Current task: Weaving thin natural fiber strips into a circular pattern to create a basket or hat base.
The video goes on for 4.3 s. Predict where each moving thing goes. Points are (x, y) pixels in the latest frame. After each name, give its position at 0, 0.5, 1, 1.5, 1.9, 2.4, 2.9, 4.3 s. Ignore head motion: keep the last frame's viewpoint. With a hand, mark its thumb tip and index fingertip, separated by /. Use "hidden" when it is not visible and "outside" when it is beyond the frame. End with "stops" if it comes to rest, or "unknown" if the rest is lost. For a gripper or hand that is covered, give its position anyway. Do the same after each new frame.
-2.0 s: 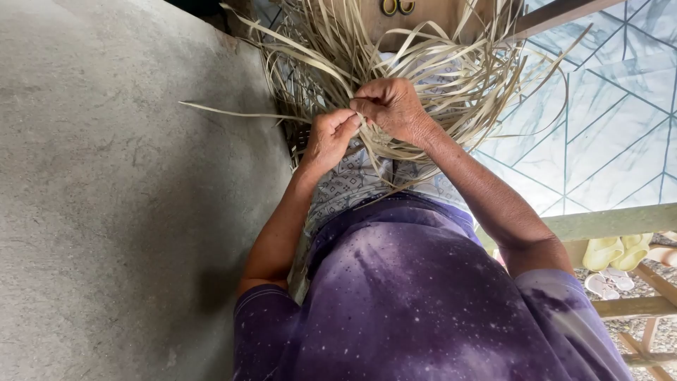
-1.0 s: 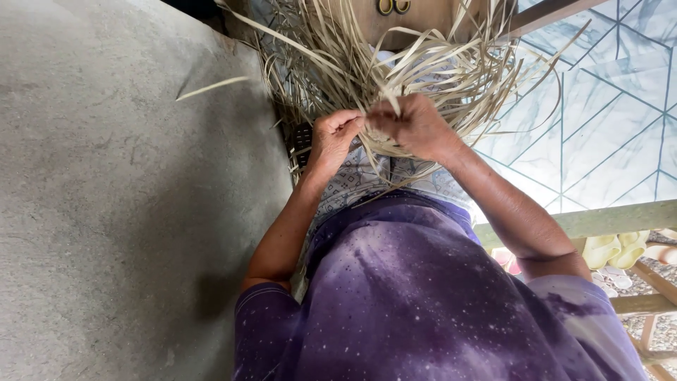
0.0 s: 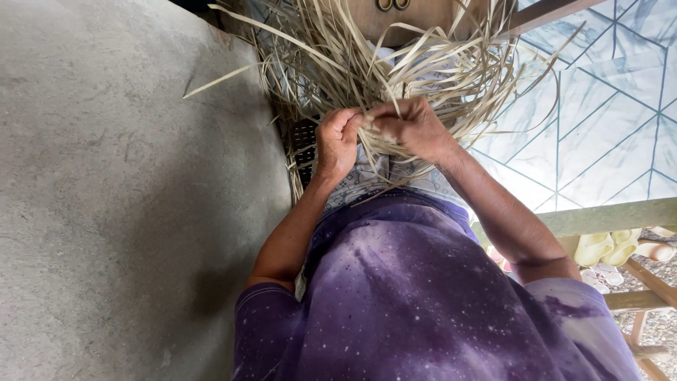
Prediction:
woven straw piece with loose fiber strips: (377, 119) (381, 122) (377, 111) (382, 112) (383, 111) (379, 118) (378, 105) (381, 97)
left hand: (361, 115)/(363, 115) (366, 122)/(362, 129) (363, 114)/(366, 120) (369, 120)/(371, 120) (365, 119)/(366, 118) (369, 127)/(367, 126) (371, 120)/(363, 127) (369, 123)/(358, 126)
right hand: (371, 126)/(362, 120) (361, 97)/(357, 102) (363, 131)/(369, 139) (388, 137)/(388, 151) (376, 148)/(377, 146) (379, 116)/(369, 110) (373, 109)/(371, 112) (377, 144)/(373, 130)

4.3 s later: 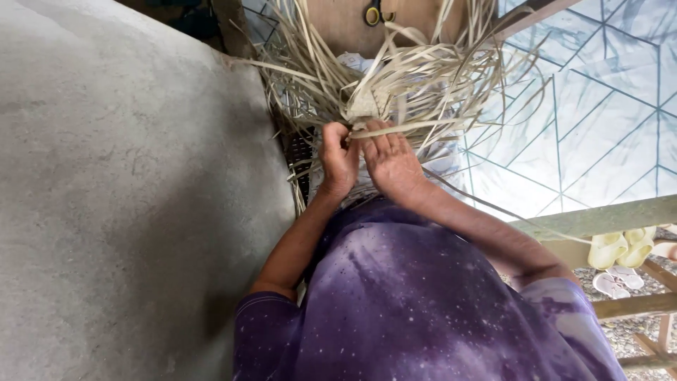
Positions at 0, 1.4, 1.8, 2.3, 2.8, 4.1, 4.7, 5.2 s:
woven straw piece with loose fiber strips: (367, 104) (380, 101) (379, 129) (383, 124) (380, 128) (376, 134) (378, 134) (382, 129)
scissors with yellow and black handles: (377, 11) (377, 11) (377, 11) (377, 11) outside hidden hidden hidden
left hand: (359, 130)/(348, 133) (352, 133)/(364, 130) (361, 79)/(345, 66) outside (350, 6)/(359, 10) unknown
right hand: (367, 149)/(362, 135) (374, 150)/(387, 149) (368, 170)/(378, 166) (368, 165)/(381, 158) (370, 164)/(382, 162) (368, 172)/(375, 163) (369, 170)/(377, 161) (373, 170)/(381, 162)

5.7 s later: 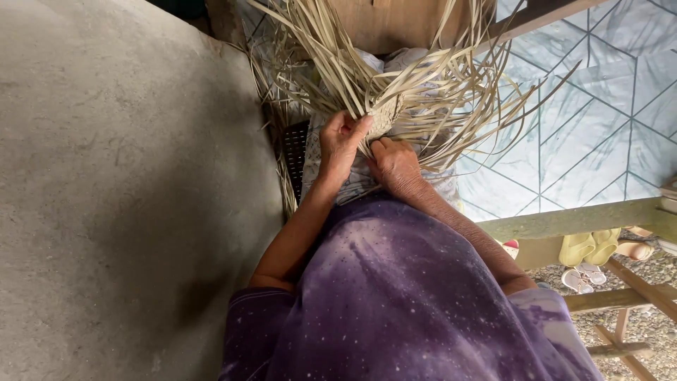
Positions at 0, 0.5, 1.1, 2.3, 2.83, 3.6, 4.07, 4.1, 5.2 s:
woven straw piece with loose fiber strips: (382, 114) (376, 107) (381, 111) (378, 111) (372, 103) (372, 113) (372, 115) stops
left hand: (369, 119)/(360, 124) (368, 118)/(360, 126) (365, 115)/(360, 122) (352, 129)/(349, 126) (357, 130)/(354, 131) (352, 114)/(349, 112) (356, 121)/(360, 123) (355, 121)/(360, 123) (356, 122)/(357, 116)
right hand: (367, 161)/(377, 155) (365, 124)/(356, 120) (337, 144)/(334, 131) (358, 142)/(372, 151) (341, 123)/(342, 117) (346, 111)/(344, 113) (352, 137)/(345, 132) (354, 138)/(347, 133) (370, 140)/(371, 135)

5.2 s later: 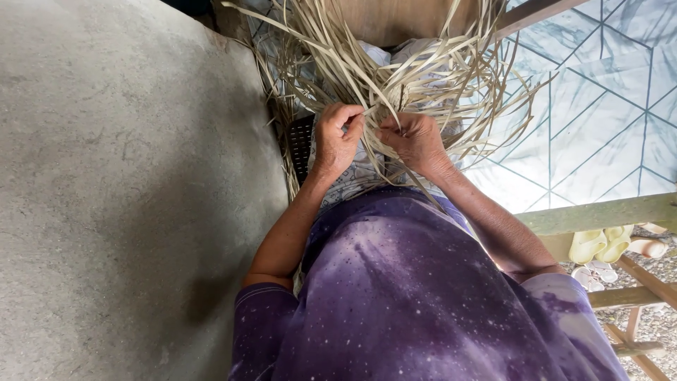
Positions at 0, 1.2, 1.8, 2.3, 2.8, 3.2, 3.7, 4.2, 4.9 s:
left hand: (362, 115)/(362, 110) (369, 115)/(369, 118) (368, 121)/(369, 114) (366, 119)/(368, 113) (377, 119)/(371, 121) (368, 116)/(365, 119) (366, 114)/(358, 120) (369, 112)/(365, 123) (374, 115)/(363, 99)
right hand: (375, 134)/(377, 128) (364, 141)/(370, 139) (375, 134)/(373, 140) (374, 141)/(374, 139) (376, 118)/(364, 102) (364, 93)/(386, 109) (359, 94)/(362, 94) (374, 138)/(380, 133) (373, 153)/(389, 134)

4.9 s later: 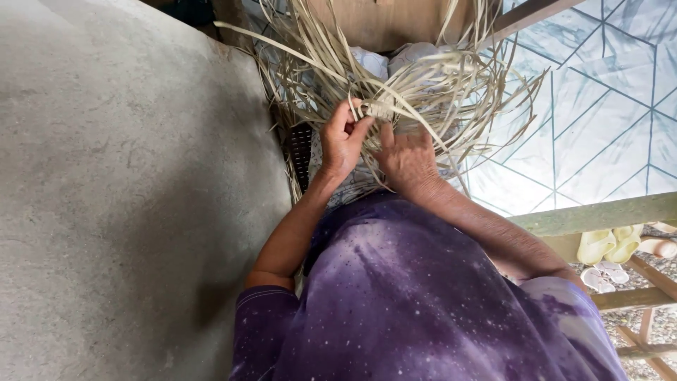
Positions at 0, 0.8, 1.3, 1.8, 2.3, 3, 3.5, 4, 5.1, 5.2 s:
left hand: (372, 118)/(360, 103) (372, 112)/(362, 122) (372, 113)/(361, 114) (365, 114)/(356, 112) (359, 112)/(359, 114) (347, 107)/(352, 115) (365, 113)/(353, 112) (352, 122)/(349, 123) (355, 116)/(359, 116) (354, 117)/(356, 119)
right hand: (372, 155)/(387, 136) (379, 145)/(389, 139) (372, 124)/(362, 116) (367, 113)/(357, 109) (347, 123)/(349, 114) (381, 140)/(373, 132) (378, 144)/(373, 138) (374, 132)/(367, 126) (343, 113)/(342, 109) (346, 122)/(346, 119)

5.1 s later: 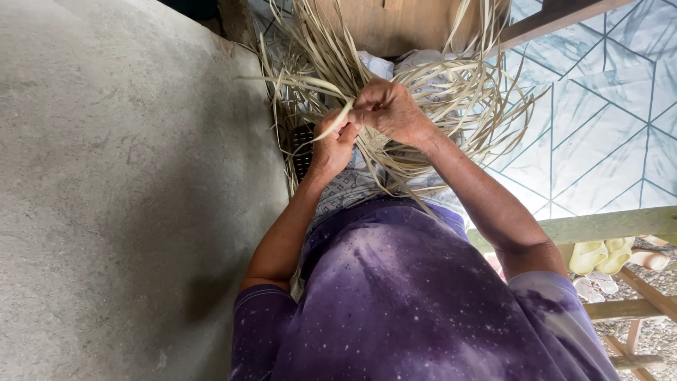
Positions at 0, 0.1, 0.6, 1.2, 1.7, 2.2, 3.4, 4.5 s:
right hand: (351, 116)/(350, 113) (353, 126)/(354, 123) (364, 126)/(363, 125) (378, 137)/(379, 140) (380, 119)/(370, 115) (365, 109)/(376, 120) (384, 137)/(381, 138) (384, 119)/(377, 114)

